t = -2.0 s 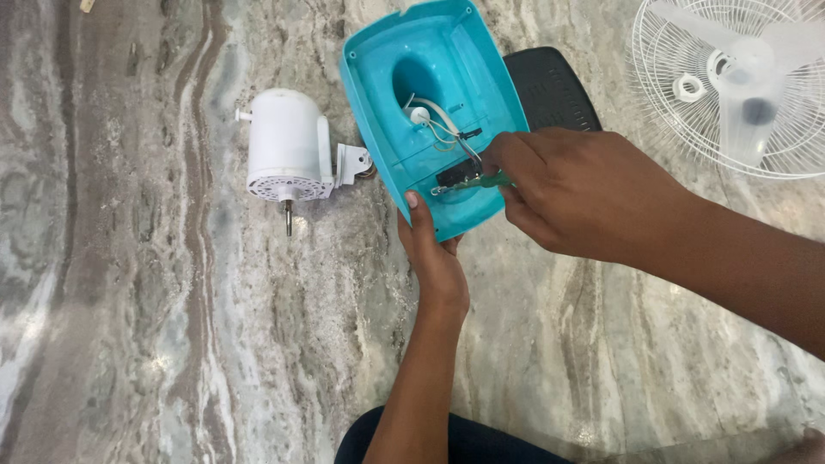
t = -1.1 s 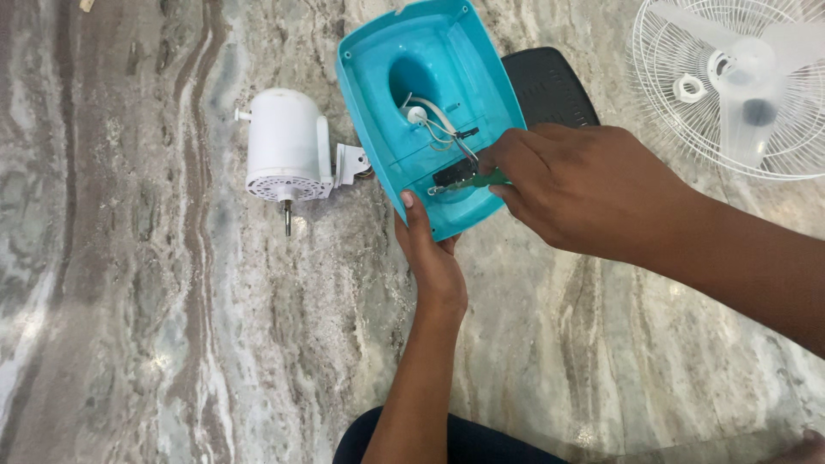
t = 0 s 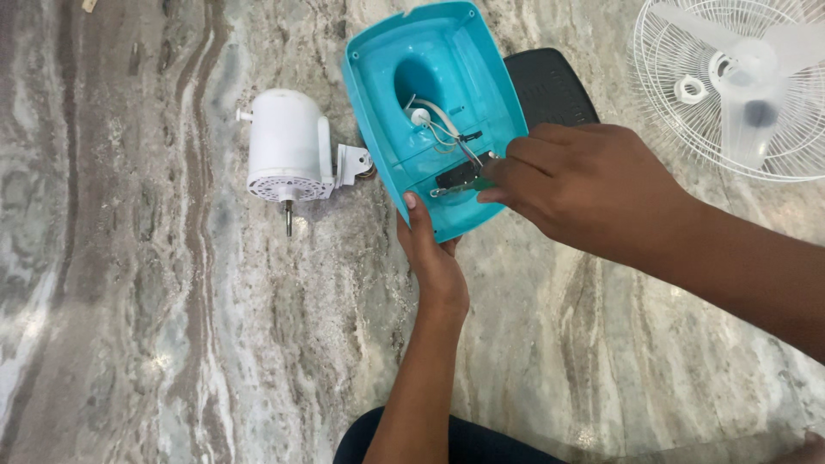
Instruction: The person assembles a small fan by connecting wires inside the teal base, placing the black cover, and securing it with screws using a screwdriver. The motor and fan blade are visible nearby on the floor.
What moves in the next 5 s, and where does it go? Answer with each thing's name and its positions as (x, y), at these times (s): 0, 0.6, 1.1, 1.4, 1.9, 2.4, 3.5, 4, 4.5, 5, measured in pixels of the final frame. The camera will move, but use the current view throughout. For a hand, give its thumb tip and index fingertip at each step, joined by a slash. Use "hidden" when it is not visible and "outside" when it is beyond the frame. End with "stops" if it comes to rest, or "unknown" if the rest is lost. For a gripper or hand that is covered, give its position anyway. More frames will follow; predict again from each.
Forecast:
green-handled screwdriver: (477, 184) (470, 186) (469, 190) (468, 189) (460, 192) (460, 193) (465, 193) (469, 191) (467, 191) (448, 198)
right hand: (490, 203)/(502, 178) (510, 194)/(493, 180) (488, 210)/(494, 191) (508, 204)/(497, 184) (517, 202)/(482, 182) (513, 206)/(483, 187) (482, 203)/(486, 190) (482, 202)/(487, 192) (488, 209)/(484, 188) (498, 213)/(471, 192)

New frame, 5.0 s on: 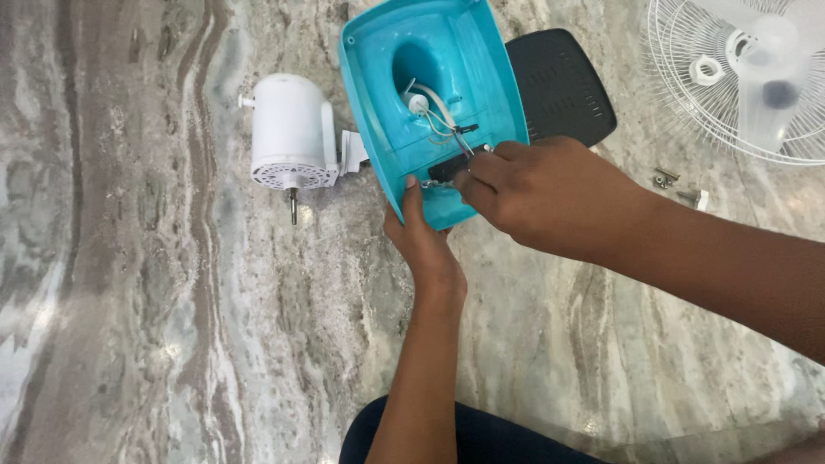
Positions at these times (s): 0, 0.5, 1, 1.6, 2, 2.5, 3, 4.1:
teal fan base: (434, 107) (438, 111) (434, 109) (445, 112) (426, 106) (415, 108) stops
green-handled screwdriver: (450, 183) (451, 189) (449, 187) (460, 188) (512, 182) (537, 150) (518, 149) (514, 143)
left hand: (408, 181)/(413, 168) (407, 182)/(419, 173) (405, 182)/(418, 169) (416, 182)/(421, 170) (389, 181)/(400, 164) (382, 185)/(397, 166) stops
right hand: (502, 197)/(473, 176) (496, 211)/(465, 185) (481, 209)/(464, 189) (472, 198)/(488, 212) (506, 196)/(500, 178) (539, 167)/(531, 147) (552, 164)/(528, 144) (550, 155)/(527, 140)

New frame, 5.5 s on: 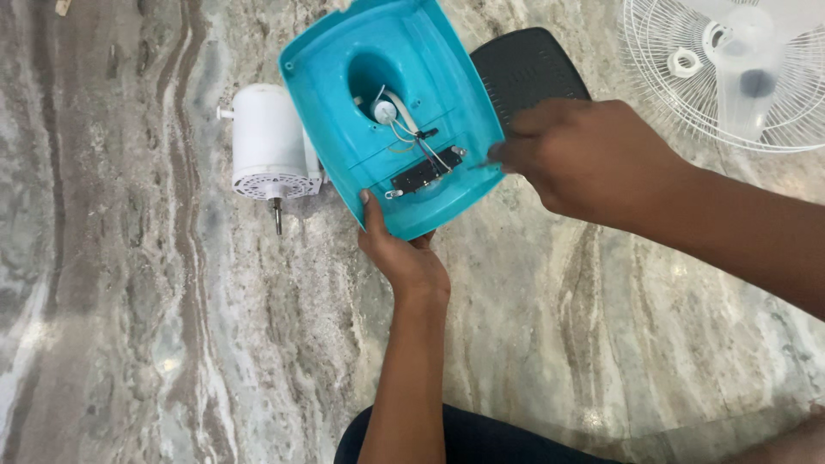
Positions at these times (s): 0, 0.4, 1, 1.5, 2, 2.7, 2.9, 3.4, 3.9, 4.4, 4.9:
teal fan base: (392, 116) (386, 116) (375, 115) (378, 116) (379, 116) (402, 114) (397, 114) (421, 121) (401, 107) (428, 109) (428, 113)
green-handled screwdriver: (487, 162) (492, 140) (486, 138) (483, 137) (485, 137) (486, 148) (489, 144) (496, 169) (518, 110) (457, 162) (441, 186)
left hand: (361, 194)/(368, 179) (357, 195)/(368, 178) (363, 196)/(372, 188) (365, 193)/(372, 182) (365, 193)/(372, 181) (376, 192)/(382, 187) (375, 194)/(382, 181) (382, 190)/(390, 189) (353, 192)/(364, 163) (358, 192)/(384, 158) (352, 200)/(381, 164)
right hand: (520, 168)/(503, 162) (523, 156)/(507, 137) (519, 151)/(498, 137) (516, 151)/(497, 135) (522, 148)/(498, 134) (521, 158)/(498, 150) (508, 151)/(503, 145) (513, 174)/(510, 170) (523, 132)/(538, 131) (454, 197)/(433, 158) (460, 194)/(427, 174)

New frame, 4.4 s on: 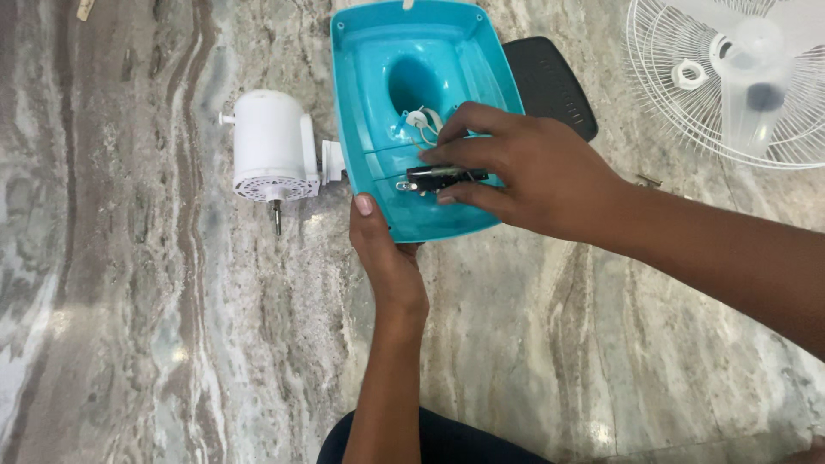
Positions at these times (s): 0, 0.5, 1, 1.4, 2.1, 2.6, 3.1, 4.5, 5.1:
teal fan base: (427, 119) (428, 122) (418, 86) (507, 97) (465, 79) (428, 177) (433, 180) (445, 183) (454, 192)
green-handled screwdriver: (451, 171) (437, 193) (450, 124) (556, 44) (505, 84) (447, 260) (463, 147) (467, 147) (486, 168)
left hand: (355, 198)/(385, 164) (350, 205)/(382, 171) (357, 205)/(399, 127) (357, 175)/(401, 145) (366, 168)/(404, 148) (348, 193)/(352, 159) (386, 202)/(372, 166) (381, 195)/(380, 164) (389, 195)/(391, 167)
right hand: (448, 205)/(429, 166) (456, 202)/(425, 181) (444, 181)/(419, 88) (516, 92)/(534, 88) (466, 166)/(471, 57) (481, 264)/(432, 232) (501, 159)/(459, 133) (456, 187)/(459, 147) (475, 199)/(471, 172)

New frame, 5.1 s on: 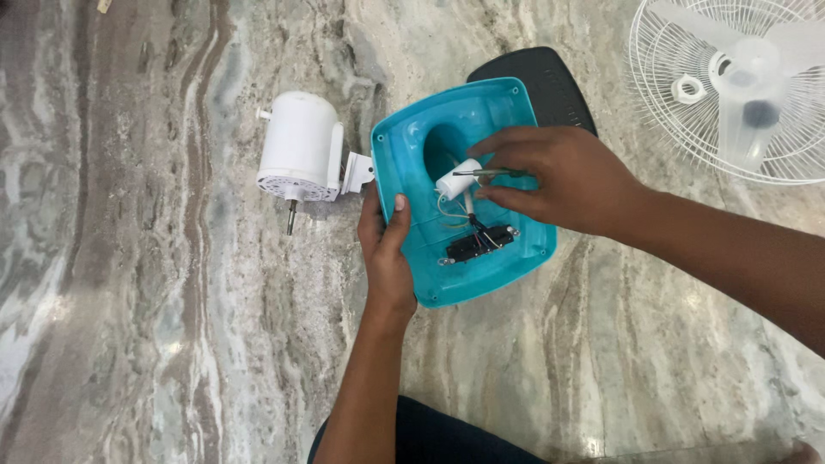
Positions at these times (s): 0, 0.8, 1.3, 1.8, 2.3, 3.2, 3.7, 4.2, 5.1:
teal fan base: (463, 193) (450, 195) (437, 166) (454, 223) (457, 205) (497, 262) (405, 193) (395, 205) (413, 205)
green-handled screwdriver: (495, 171) (511, 150) (600, 166) (553, 170) (557, 167) (641, 55) (450, 131) (404, 175) (645, 203)
black base cover: (539, 95) (539, 95) (539, 95) (539, 95) (599, 122) (693, 205) (512, 237) (503, 226) (528, 194)
left hand: (400, 193)/(403, 168) (397, 192)/(409, 182) (391, 159)/(400, 156) (400, 224)/(411, 217) (402, 218)/(413, 206) (431, 285)/(442, 246) (406, 246)/(451, 216) (457, 262)/(457, 224) (430, 239)/(448, 200)
right hand: (483, 200)/(480, 175) (514, 167)/(518, 154) (599, 178)/(602, 178) (553, 195)/(553, 164) (567, 179)/(581, 159) (746, 35)/(657, 28) (466, 139)/(429, 130) (432, 145)/(373, 127) (628, 165)/(615, 190)

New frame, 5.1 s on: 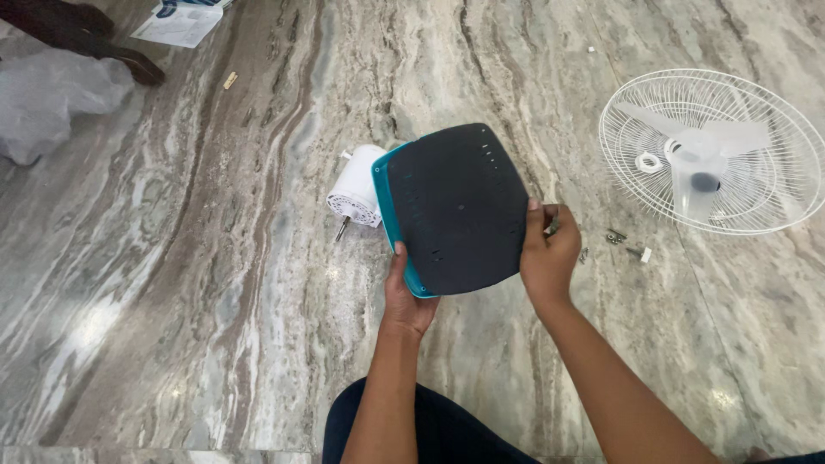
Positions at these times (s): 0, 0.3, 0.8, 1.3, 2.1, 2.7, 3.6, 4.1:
teal fan base: (392, 226) (402, 253) (446, 216) (449, 219) (456, 227) (446, 215) (432, 214) (431, 214)
green-handled screwdriver: (550, 227) (541, 215) (534, 224) (537, 222) (538, 241) (525, 262) (469, 228) (475, 199)
black base cover: (460, 209) (455, 207) (448, 211) (454, 216) (458, 228) (460, 262) (446, 263) (456, 269)
left hand: (398, 244)/(422, 231) (409, 244)/(426, 234) (421, 252)/(424, 230) (423, 254)/(428, 237) (431, 243)/(415, 226) (444, 250)/(424, 232) (433, 243)/(404, 218) (426, 238)/(405, 215)
right hand: (533, 198)/(532, 220) (529, 194)/(533, 219) (511, 210)/(525, 220) (511, 223)/(523, 210) (507, 245)/(514, 203) (499, 264)/(509, 222) (459, 229)/(461, 206) (470, 217)/(476, 204)

